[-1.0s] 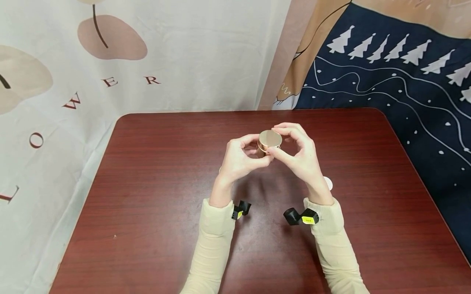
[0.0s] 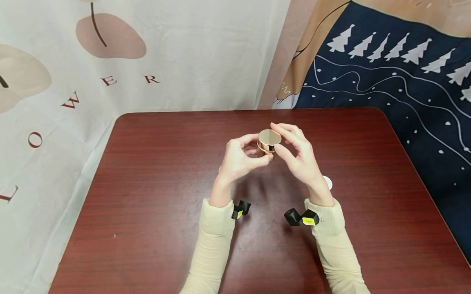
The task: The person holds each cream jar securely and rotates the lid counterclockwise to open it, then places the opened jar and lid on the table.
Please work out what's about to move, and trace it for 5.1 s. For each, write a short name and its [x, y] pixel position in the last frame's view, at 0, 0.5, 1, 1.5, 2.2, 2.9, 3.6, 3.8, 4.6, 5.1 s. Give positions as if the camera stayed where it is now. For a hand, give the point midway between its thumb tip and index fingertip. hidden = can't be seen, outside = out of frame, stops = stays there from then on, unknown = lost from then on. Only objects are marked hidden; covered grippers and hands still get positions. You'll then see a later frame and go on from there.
gold jar lid with white interior: [269, 139] [271, 139] [272, 138] [280, 135] [299, 137] [304, 138] [304, 139] [304, 139] [309, 138] [311, 138]
right hand: [268, 135] [267, 140] [265, 139] [273, 135] [294, 138] [301, 143] [302, 149] [302, 147] [308, 141] [310, 141]

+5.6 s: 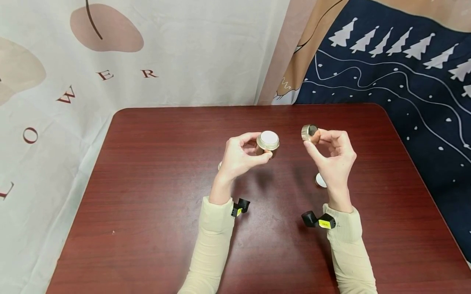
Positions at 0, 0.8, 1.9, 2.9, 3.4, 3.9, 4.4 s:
gold jar lid with white interior: [311, 134] [317, 135] [312, 145] [298, 163] [297, 166] stops
right hand: [309, 138] [310, 135] [306, 152] [291, 169] [289, 173] stops

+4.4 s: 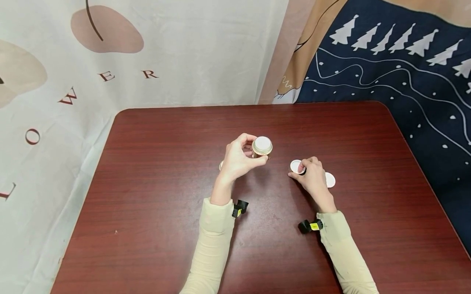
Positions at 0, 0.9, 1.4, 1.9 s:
small gold cream jar with white inner seal: [262, 147] [257, 158] [256, 164] [255, 166]
left hand: [257, 150] [251, 163] [248, 167] [248, 167]
right hand: [289, 175] [293, 163] stops

